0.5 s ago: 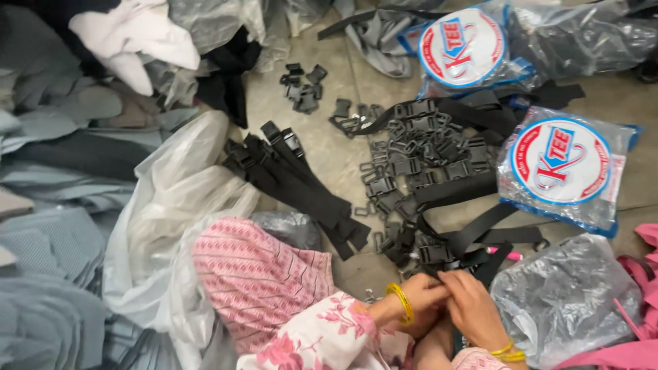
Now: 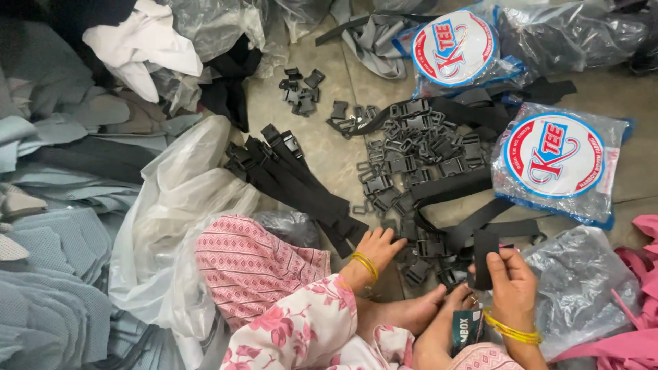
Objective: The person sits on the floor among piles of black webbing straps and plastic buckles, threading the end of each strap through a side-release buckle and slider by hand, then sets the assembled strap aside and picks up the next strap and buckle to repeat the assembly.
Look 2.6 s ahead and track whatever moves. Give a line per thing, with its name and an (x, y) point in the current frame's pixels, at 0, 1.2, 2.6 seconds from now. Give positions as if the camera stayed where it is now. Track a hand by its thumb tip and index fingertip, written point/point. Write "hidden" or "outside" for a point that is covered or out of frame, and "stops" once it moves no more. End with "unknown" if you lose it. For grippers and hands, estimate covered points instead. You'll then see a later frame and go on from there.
black webbing strap: (485, 257) (454, 267) (448, 288)
black side-release buckle: hidden (449, 233) (480, 222)
left hand: (390, 251)/(404, 241) (451, 236)/(447, 224) (472, 238)/(489, 209)
right hand: (493, 256)/(486, 258) (468, 251)/(468, 245) (515, 292)/(519, 287)

